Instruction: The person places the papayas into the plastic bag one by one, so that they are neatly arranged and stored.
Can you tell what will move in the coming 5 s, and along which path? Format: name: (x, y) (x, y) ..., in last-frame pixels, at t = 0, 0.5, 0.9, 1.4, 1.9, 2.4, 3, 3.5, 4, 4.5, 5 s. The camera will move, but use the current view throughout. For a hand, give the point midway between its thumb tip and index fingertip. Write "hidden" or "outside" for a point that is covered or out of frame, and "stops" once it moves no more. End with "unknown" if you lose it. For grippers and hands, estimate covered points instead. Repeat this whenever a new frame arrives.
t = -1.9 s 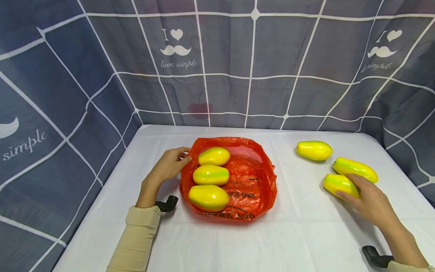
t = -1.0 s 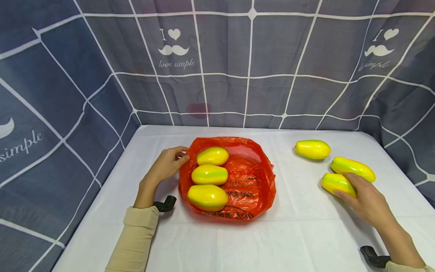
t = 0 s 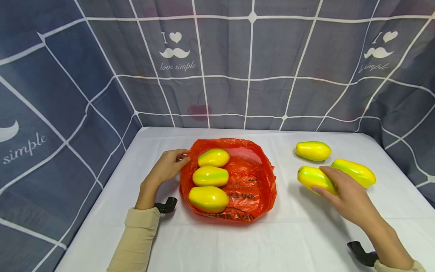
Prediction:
yellow papaya: (317, 180) (284, 174) (253, 166) (240, 157) (243, 156) (244, 160) stops
right hand: (318, 180) (284, 174) (252, 166) (238, 157) (241, 156) (242, 162) (241, 160) (241, 161) (241, 160) (246, 161) (272, 164)

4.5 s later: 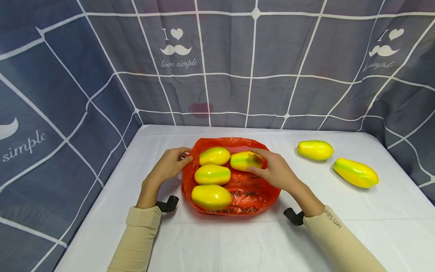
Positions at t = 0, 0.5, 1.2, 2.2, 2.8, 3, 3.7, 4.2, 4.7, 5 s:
yellow papaya: (356, 172) (356, 172) (356, 172) (355, 172) (357, 173) (357, 172) (357, 173) (357, 173) (352, 174) (342, 173)
right hand: (248, 160) (274, 164) (327, 175) (362, 168) (361, 170) (362, 170) (362, 171) (363, 171) (359, 172) (348, 169)

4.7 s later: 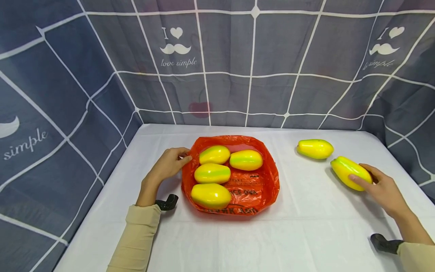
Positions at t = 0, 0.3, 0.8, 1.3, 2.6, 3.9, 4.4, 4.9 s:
yellow papaya: (351, 173) (341, 171) (317, 171) (287, 175) (249, 173) stops
right hand: (359, 171) (348, 168) (324, 168) (292, 172) (247, 173) (246, 174) unknown

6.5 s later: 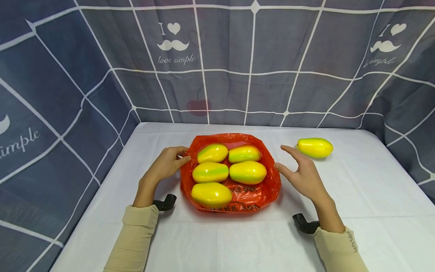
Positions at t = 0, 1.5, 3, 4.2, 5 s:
yellow papaya: (315, 147) (313, 148) (313, 151) (284, 144) (250, 176)
right hand: (278, 156) (313, 142) (311, 148) (281, 145) (247, 178)

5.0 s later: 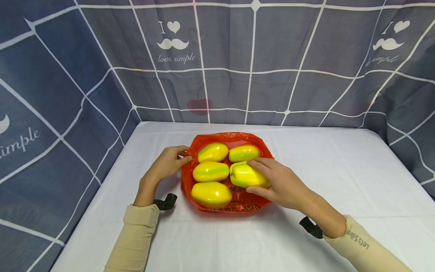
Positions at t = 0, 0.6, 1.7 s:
yellow papaya: (250, 175) (249, 191) (249, 195)
right hand: (247, 178) (244, 193) (242, 199)

